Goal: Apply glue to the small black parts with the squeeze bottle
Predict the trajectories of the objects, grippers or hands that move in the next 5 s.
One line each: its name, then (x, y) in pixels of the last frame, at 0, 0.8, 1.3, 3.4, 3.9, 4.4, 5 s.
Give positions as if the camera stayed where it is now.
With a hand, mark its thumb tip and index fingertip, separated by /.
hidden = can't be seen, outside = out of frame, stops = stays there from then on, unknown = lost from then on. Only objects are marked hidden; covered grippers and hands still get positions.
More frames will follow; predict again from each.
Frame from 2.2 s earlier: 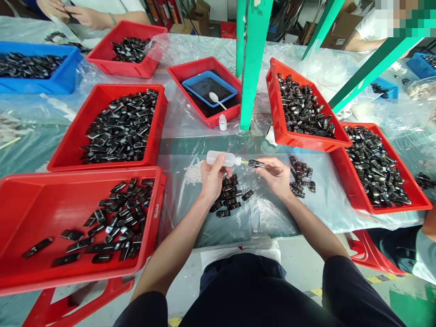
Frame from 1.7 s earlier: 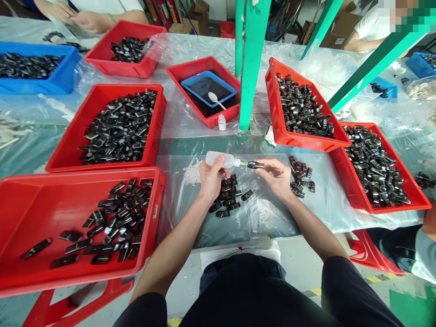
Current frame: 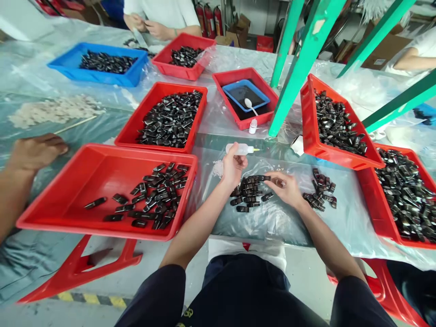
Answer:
small black plastic part: hidden hidden (308, 201) (289, 167) (297, 164) (292, 165) (289, 163)
right hand: (263, 181)/(262, 177) (312, 190)/(311, 185) (308, 206)/(305, 199) (280, 165)/(284, 172) (295, 163)/(292, 159) (290, 164)/(287, 157) (286, 168)/(284, 159)

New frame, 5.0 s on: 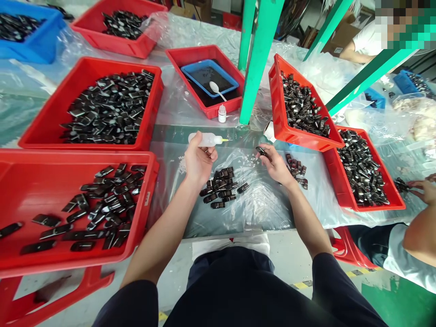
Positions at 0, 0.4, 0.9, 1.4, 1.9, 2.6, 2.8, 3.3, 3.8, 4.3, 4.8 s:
translucent squeeze glue bottle: (206, 140) (214, 144) (214, 143) (214, 144) (218, 147) (220, 148) (223, 149) stops
small black plastic part: (262, 152) (256, 157) (273, 155) (271, 152) (253, 158) stops
left hand: (197, 122)/(205, 139) (213, 132)/(216, 144) (214, 133)/(218, 145) (215, 134)/(219, 145) (222, 138)/(225, 150) (225, 140)/(226, 151) (228, 142)/(228, 150) stops
right hand: (259, 157)/(257, 148) (257, 157)/(252, 159) (268, 153)/(268, 156) (272, 147)/(272, 158) (255, 161)/(249, 161) (256, 161)/(249, 162) (255, 162)/(247, 162) (256, 164)/(247, 162) (256, 164)/(247, 162) (256, 164)/(247, 163) (258, 159)/(246, 160)

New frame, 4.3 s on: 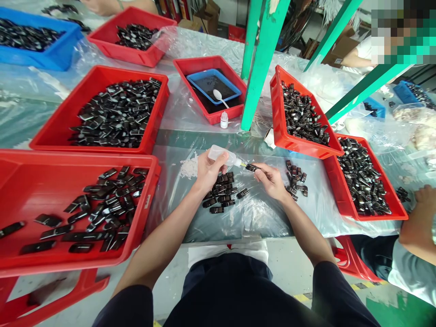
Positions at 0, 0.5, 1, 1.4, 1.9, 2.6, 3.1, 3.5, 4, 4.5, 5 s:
translucent squeeze glue bottle: (225, 156) (224, 155) (223, 155) (223, 155) (223, 155) (223, 155) (224, 155) (214, 150) (209, 147) (205, 147) (205, 147)
small black plastic part: (251, 168) (252, 165) (253, 165) (253, 166) (253, 166) (252, 165) (254, 164) (255, 165) (244, 171) (260, 173) (270, 166)
left hand: (230, 152)/(229, 158) (229, 150)/(229, 156) (227, 149)/(228, 159) (228, 150)/(228, 159) (227, 149)/(228, 159) (228, 150)/(227, 160) (228, 149)/(228, 157) (215, 141)/(218, 151) (205, 132)/(211, 147) (201, 130)/(208, 147) (199, 131)/(207, 148)
right hand: (256, 170)/(247, 169) (258, 166)/(247, 166) (254, 171)/(250, 162) (254, 171)/(250, 163) (253, 171)/(251, 163) (254, 169)/(252, 164) (253, 169)/(255, 163) (258, 167)/(258, 170) (244, 173)/(245, 171) (252, 174)/(251, 171) (265, 167)/(265, 166)

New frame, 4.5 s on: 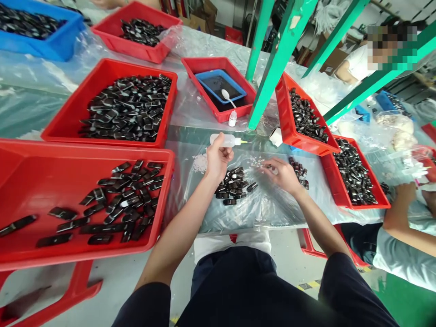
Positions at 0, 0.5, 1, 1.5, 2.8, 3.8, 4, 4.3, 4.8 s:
translucent squeeze glue bottle: (225, 141) (226, 140) (227, 141) (233, 142) (238, 146) stops
small black plastic part: (268, 167) (277, 161) (260, 149) (263, 152) stops
left hand: (223, 125)/(226, 141) (223, 125)/(227, 141) (229, 129)/(229, 142) (236, 133)/(234, 146) (242, 139)/(239, 148) (245, 139)/(240, 146) (243, 138)/(240, 146) (243, 138)/(241, 147) (245, 140)/(244, 146)
right hand: (262, 168)/(260, 165) (273, 162)/(272, 161) (262, 150)/(263, 151) (267, 153)/(266, 154) (270, 154)/(268, 159) (271, 153)/(266, 152) stops

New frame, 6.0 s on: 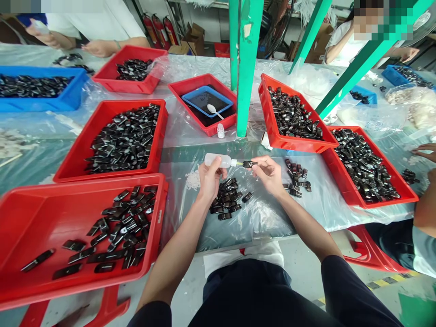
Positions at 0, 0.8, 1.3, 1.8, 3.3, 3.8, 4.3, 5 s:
translucent squeeze glue bottle: (220, 161) (205, 158) (202, 155) (204, 156) (215, 139) (217, 146) stops
small black plastic part: (249, 163) (227, 178) hidden hidden hidden hidden hidden hidden
small black plastic part: (247, 197) (247, 197) (247, 197) (247, 197) (247, 197) (247, 197) (247, 197) (254, 209)
left hand: (223, 155)/(225, 161) (198, 143)/(208, 157) (192, 143)/(203, 156) (195, 148)/(204, 155) (187, 151)/(206, 146) (295, 249)/(281, 176) (286, 268)/(260, 217) (245, 189)/(247, 190)
right hand: (252, 166)/(251, 162) (224, 178)/(226, 177) (221, 229)/(213, 216) unknown

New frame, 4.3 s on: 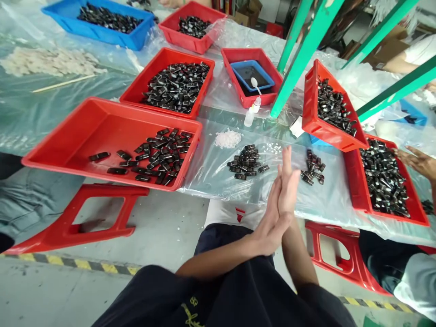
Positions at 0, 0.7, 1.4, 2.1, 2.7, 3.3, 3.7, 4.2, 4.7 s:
small black plastic part: (264, 168) (266, 179) (285, 132) (272, 145) (273, 144) (259, 163) (264, 164) (274, 146) (271, 144)
left hand: (291, 214)/(279, 173) (265, 158)/(265, 161) (270, 129)/(265, 128) (269, 138)/(268, 139) (272, 140)/(269, 140) (262, 132)/(264, 131) (261, 153)/(261, 157) (257, 155)/(258, 159) (271, 141)/(268, 140)
right hand: (285, 167)/(281, 143) (269, 174)/(266, 173) (282, 133)/(278, 141) (267, 145)/(263, 147) (270, 142)/(264, 148) (261, 165)/(256, 162) (264, 166)/(260, 168) (276, 145)/(273, 148) (273, 143)/(270, 147)

